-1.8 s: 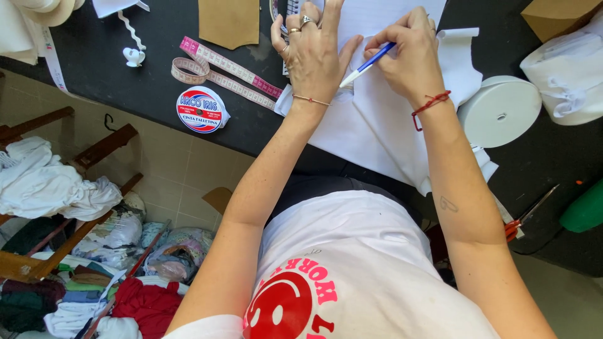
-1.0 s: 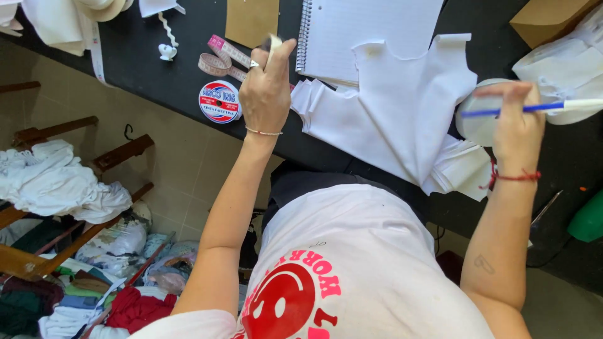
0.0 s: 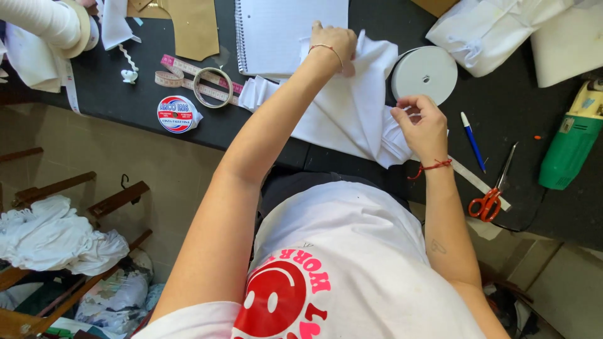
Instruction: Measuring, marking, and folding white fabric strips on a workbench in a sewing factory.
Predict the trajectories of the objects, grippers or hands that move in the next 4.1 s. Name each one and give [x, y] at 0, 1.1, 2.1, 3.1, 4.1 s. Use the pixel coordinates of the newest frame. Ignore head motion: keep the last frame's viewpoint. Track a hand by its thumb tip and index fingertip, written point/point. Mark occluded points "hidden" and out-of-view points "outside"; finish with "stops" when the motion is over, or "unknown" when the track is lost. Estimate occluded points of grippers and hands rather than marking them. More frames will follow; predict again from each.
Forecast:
blue pen with white cap: [473, 142] [473, 142] [473, 142] [419, 148] [423, 137]
roll of masking tape: [213, 88] [213, 88] [207, 72] [330, 153] [335, 162]
white cut fabric piece: [353, 94] outside [370, 40] stops
left hand: [352, 74]/[349, 47] outside [217, 70]/[217, 67] [316, 157]/[310, 162] [326, 163]/[322, 166]
right hand: [394, 111]/[402, 100] outside [451, 100]/[464, 97] [337, 135]/[361, 140] [338, 126]/[350, 152]

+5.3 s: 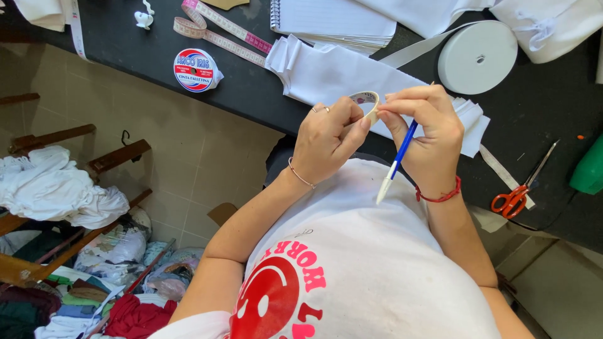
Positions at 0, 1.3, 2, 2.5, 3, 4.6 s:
blue pen with white cap: [399, 156] [296, 60] [514, 117] [519, 120] [519, 120] hidden
roll of masking tape: [360, 108] [238, 43] [230, 40] stops
white cut fabric piece: [363, 80] [363, 80] [363, 80] [374, 90] [378, 88] [347, 116]
left hand: [366, 118]/[359, 123] [279, 52]/[244, 29] [293, 80]/[279, 84] [307, 97]/[290, 93] [300, 87]/[290, 85] [220, 91]/[229, 74]
right hand: [381, 106]/[382, 105] [299, 54]/[302, 36] [509, 124]/[525, 113] [386, 140]/[387, 125] [397, 134]/[408, 131] unknown

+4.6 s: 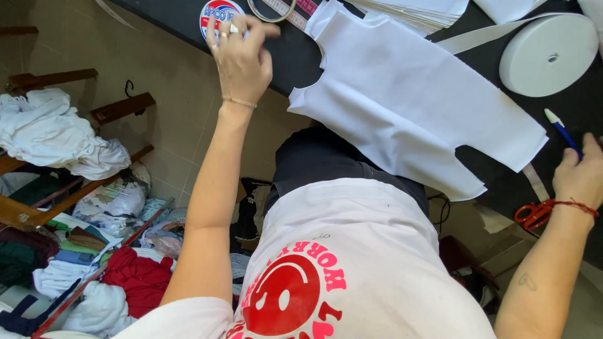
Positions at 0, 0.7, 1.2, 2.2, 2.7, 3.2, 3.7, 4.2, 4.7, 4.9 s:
blue pen with white cap: hidden outside [565, 181] [564, 171] [549, 207] [440, 183] [386, 102] [394, 45] [558, 140] [578, 136]
roll of masking tape: [271, 4] [396, 147] [405, 164] [409, 164] [407, 149] [371, 126] [275, 39] [283, 29] stops
white cut fabric piece: [415, 104] [415, 104] [415, 104] [415, 104] [415, 104] [415, 104] [415, 104] [407, 112] [444, 114] [460, 115]
left hand: [259, 55]/[273, 37] [389, 163]/[369, 164] [413, 181]/[403, 180] [416, 180]/[405, 182] [411, 170]/[400, 170] [397, 141]/[399, 134] [287, 51]/[296, 42] [303, 106]/[281, 103] [353, 85]/[371, 97] [377, 36]/[371, 52]

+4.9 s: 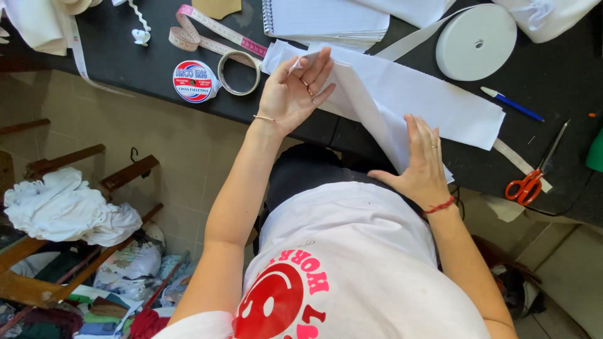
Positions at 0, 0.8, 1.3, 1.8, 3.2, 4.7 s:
blue pen with white cap: [513, 104] [513, 104] [513, 104] [513, 104] hidden [482, 94]
roll of masking tape: [239, 73] [239, 73] [239, 73] [239, 73] [235, 74] [373, 132]
white cut fabric piece: [386, 104] [387, 103] [382, 76] [385, 83] outside outside
left hand: [299, 58]/[298, 71] [267, 88]/[277, 90] [294, 85]/[281, 76] [307, 79]/[296, 88] [222, 65]/[223, 60] [368, 130]/[364, 149]
right hand: [376, 172]/[412, 115] [435, 173]/[433, 167] [429, 122]/[427, 114] [409, 120]/[412, 120] outside [394, 94]/[401, 124]

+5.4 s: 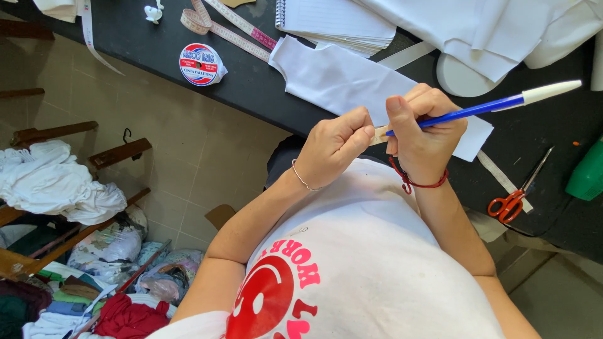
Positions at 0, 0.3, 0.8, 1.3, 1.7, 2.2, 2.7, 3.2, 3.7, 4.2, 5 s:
blue pen with white cap: [482, 108] [481, 104] [388, 148] [338, 129] [290, 55] [316, 59] [333, 39] [328, 37] [324, 94] [308, 108] [431, 119]
roll of masking tape: [375, 136] [374, 134] [343, 105] [220, 89] [223, 96] [264, 99] [279, 97] [282, 97] [279, 90] [268, 89] [237, 52]
left hand: [369, 126]/[361, 145] [367, 125]/[360, 143] [352, 113]/[350, 105] [209, 85]/[212, 83] [208, 92]/[217, 81] [236, 83]/[237, 54] [251, 83]/[252, 53] [256, 83]/[258, 58] [246, 77]/[250, 50] [268, 81]/[265, 84] [295, 57]/[276, 41]
right hand: [396, 95]/[398, 125] [401, 93]/[402, 122] [363, 99]/[364, 108] [301, 87]/[305, 94] [308, 38]/[293, 23] [244, 67]/[262, 76] [264, 49]/[275, 77] [263, 50]/[279, 78] [268, 54]/[264, 53] [272, 69]/[272, 73] [426, 109]/[456, 77]

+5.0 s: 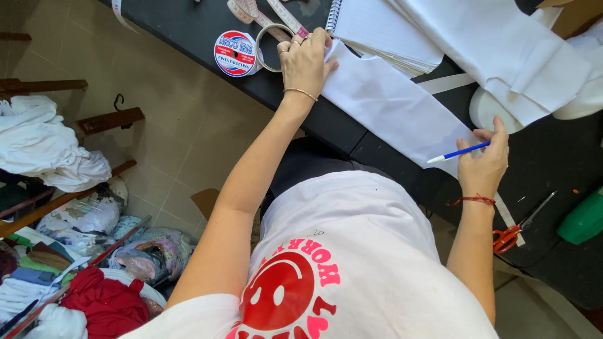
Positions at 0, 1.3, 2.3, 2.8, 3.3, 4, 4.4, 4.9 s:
blue pen with white cap: [461, 152] [453, 147] [348, 77] [329, 76] [468, 127] [537, 213] stops
white cut fabric piece: [400, 108] [407, 114] [378, 120] [390, 119] [391, 115] [419, 124] [450, 126] [529, 4]
left hand: [336, 65]/[323, 46] [319, 80]/[337, 88] [341, 113]/[336, 80] [328, 97]/[311, 56] [306, 141]/[319, 127] [341, 76]/[325, 47] [365, 67]/[356, 61] outside
right hand: [459, 141]/[496, 118] [447, 136]/[500, 116] [352, 61]/[352, 59] [332, 67]/[334, 61] [459, 129]/[479, 126] [492, 178]/[504, 179] [514, 178]/[523, 177] [583, 77]/outside

